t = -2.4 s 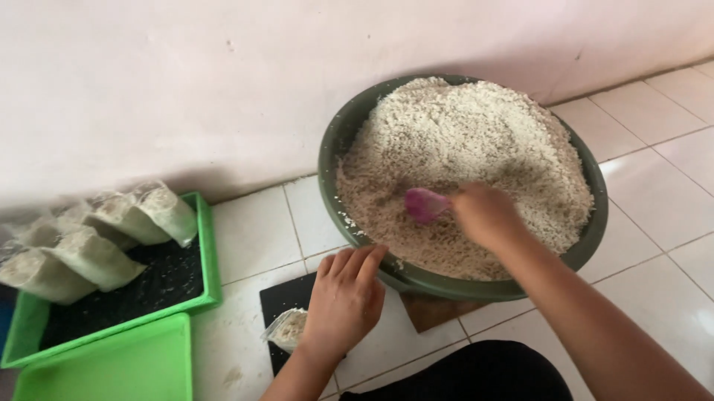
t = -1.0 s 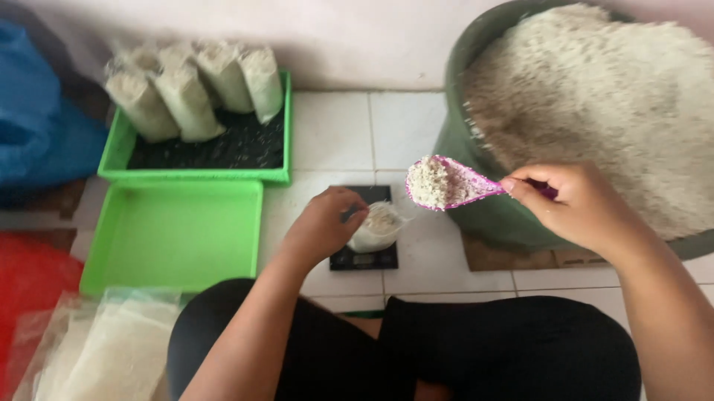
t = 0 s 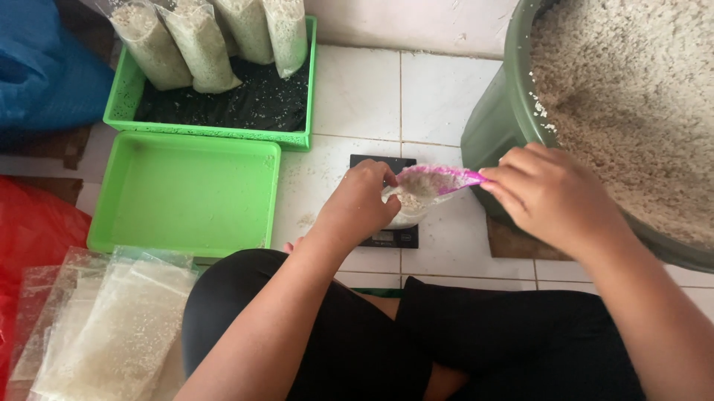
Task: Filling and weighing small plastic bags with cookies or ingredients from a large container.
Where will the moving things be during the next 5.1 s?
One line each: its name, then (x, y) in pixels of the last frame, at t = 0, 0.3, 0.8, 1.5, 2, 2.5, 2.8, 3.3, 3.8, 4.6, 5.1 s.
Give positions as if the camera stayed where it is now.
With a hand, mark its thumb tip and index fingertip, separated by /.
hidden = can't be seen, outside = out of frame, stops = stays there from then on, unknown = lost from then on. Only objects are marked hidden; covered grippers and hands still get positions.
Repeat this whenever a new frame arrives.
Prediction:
pink plastic scoop: (444, 179) (443, 187) (472, 176) (646, 163) (608, 188) (647, 169) (641, 169) (583, 160) (458, 174) stops
left hand: (391, 203)/(391, 188) (391, 202)/(391, 195) (408, 199)/(410, 198) (431, 196)/(437, 170) (570, 178)/(603, 150) (540, 193)/(587, 140) (458, 195)/(470, 154) (396, 197)/(410, 178) (389, 187)/(388, 181) (388, 172)/(388, 165) (393, 169)/(391, 161)
right hand: (490, 183)/(487, 174) (494, 198)/(483, 186) (523, 186)/(528, 182) (684, 197)/(682, 190) (640, 208)/(631, 208) (695, 196)/(671, 197) (694, 193)/(676, 189) (650, 188)/(640, 178) (511, 187)/(504, 183) stops

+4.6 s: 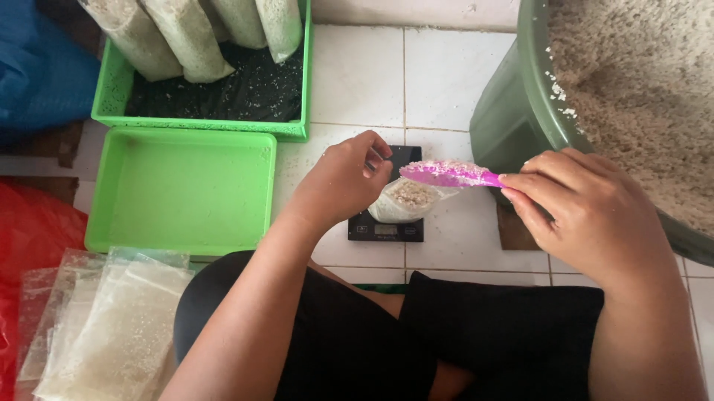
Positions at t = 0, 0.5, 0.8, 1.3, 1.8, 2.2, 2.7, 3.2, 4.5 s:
pink plastic scoop: (457, 175) (458, 175) (555, 126) (685, 157) (651, 167) (653, 160) (642, 159) (683, 142) (443, 182)
left hand: (384, 169)/(384, 161) (389, 166)/(388, 156) (400, 167)/(404, 143) (548, 204)/(595, 170) (540, 197)/(614, 153) (526, 207)/(601, 157) (518, 207)/(586, 157) (414, 183)/(426, 165) (367, 173)/(375, 172)
right hand: (518, 183)/(511, 178) (518, 186)/(512, 179) (614, 161)/(618, 145) outside/(706, 190) (709, 196)/(684, 192) (705, 191)/(688, 187) (695, 188)/(678, 183) outside (507, 195)/(501, 192)

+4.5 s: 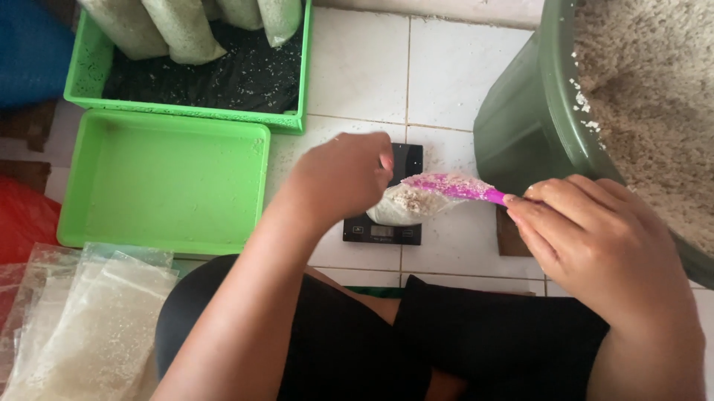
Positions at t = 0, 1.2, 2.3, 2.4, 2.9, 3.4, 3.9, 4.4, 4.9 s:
pink plastic scoop: (457, 188) (666, 117) (664, 180) (675, 176) (648, 162) (490, 182) (456, 183) (462, 181) (468, 186)
left hand: (376, 174)/(383, 173) (428, 168)/(470, 124) (522, 227)/(579, 173) (522, 227)/(575, 172) (405, 187)/(420, 180) (386, 191)/(382, 182) (375, 183)/(380, 185) (363, 175)/(367, 172) (366, 170)/(368, 171)
right hand: (526, 205)/(521, 202) outside outside/(700, 206) outside outside (548, 207)/(542, 193) (518, 204)/(509, 190) (531, 202)/(522, 195) (537, 208)/(539, 206)

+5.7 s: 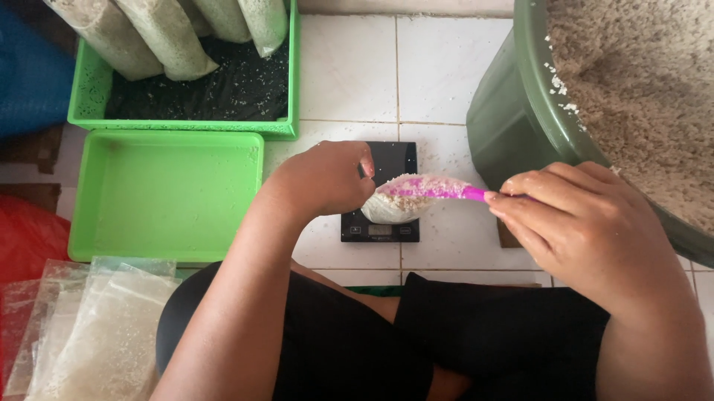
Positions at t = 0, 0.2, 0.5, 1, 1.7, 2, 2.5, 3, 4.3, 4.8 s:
pink plastic scoop: (440, 188) (434, 197) (444, 191) (436, 197) (441, 192) (440, 190) (452, 184) (693, 114) (658, 130) (496, 177)
left hand: (357, 184)/(365, 179) (372, 193)/(368, 184) (365, 190)/(367, 191) (363, 188)/(367, 191) (367, 191)/(366, 190) (366, 191)/(365, 188) (365, 182)/(366, 183) (534, 222)/(576, 168) (395, 165)/(396, 144) (390, 193)/(376, 184)
right hand: (505, 210)/(500, 206) (497, 216)/(491, 208) (510, 213)/(504, 205) (501, 219)/(491, 211) (504, 218)/(494, 208) (508, 222)/(493, 206) (517, 206)/(509, 203) outside outside (574, 202)/(567, 185)

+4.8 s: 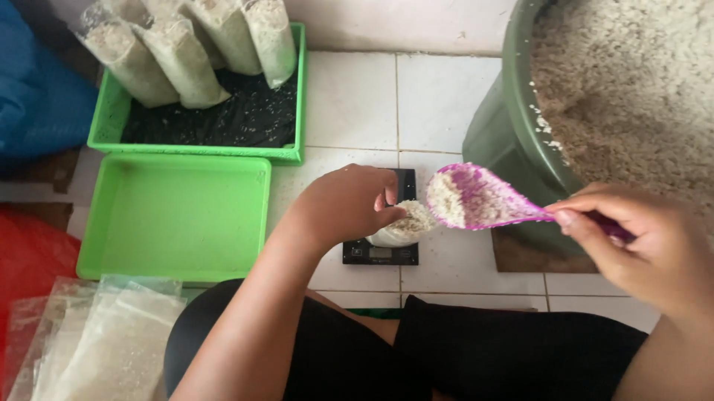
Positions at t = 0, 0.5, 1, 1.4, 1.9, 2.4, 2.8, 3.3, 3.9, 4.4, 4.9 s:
pink plastic scoop: (493, 203) (462, 208) (444, 208) (450, 211) (446, 215) (672, 150) (593, 196) (640, 180) (534, 185) (441, 200) (432, 201)
left hand: (397, 215)/(384, 207) (379, 216)/(379, 208) (374, 200)/(377, 203) (376, 184)/(376, 190) (393, 159)/(395, 160) (522, 256)/(563, 205) (525, 271)/(558, 214) (481, 224)/(511, 172) (386, 210)/(376, 198) (373, 204)/(368, 198) (367, 203)/(364, 202)
right hand: (564, 226)/(557, 211) (519, 229)/(511, 216) (499, 229)/(499, 222) (510, 234)/(505, 224) (506, 244)/(499, 231) outside (622, 225)/(613, 227) (692, 214)/(677, 210) (607, 217)/(602, 200) (496, 224)/(485, 206) (493, 220)/(485, 214)

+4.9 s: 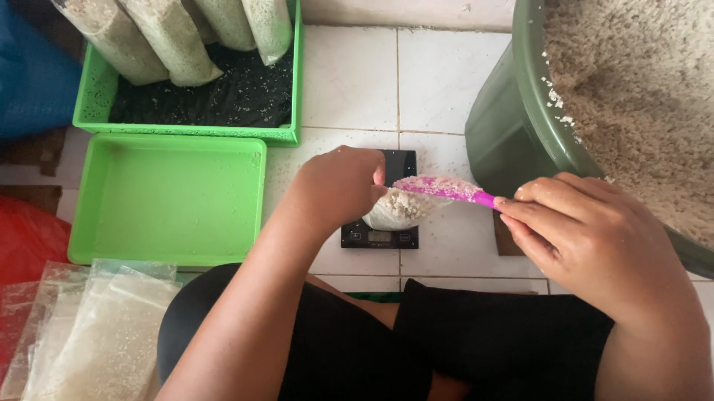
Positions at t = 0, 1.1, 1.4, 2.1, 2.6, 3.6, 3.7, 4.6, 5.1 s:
pink plastic scoop: (451, 189) (496, 180) (693, 123) (640, 166) (655, 168) (566, 169) (538, 175) (459, 188) (453, 192)
left hand: (376, 191)/(372, 189) (388, 155)/(394, 151) (490, 193)/(518, 156) (526, 232)/(578, 185) (530, 242)/(584, 194) (396, 186)/(386, 179) (395, 190)/(384, 183) (384, 190)/(381, 189) (380, 192)/(380, 192)
right hand: (518, 211)/(510, 204) (566, 219)/(558, 188) outside (685, 199)/(661, 195) (713, 206)/(687, 201) (650, 209)/(636, 193) (616, 211)/(600, 197) (522, 205)/(508, 191) (518, 215)/(510, 204)

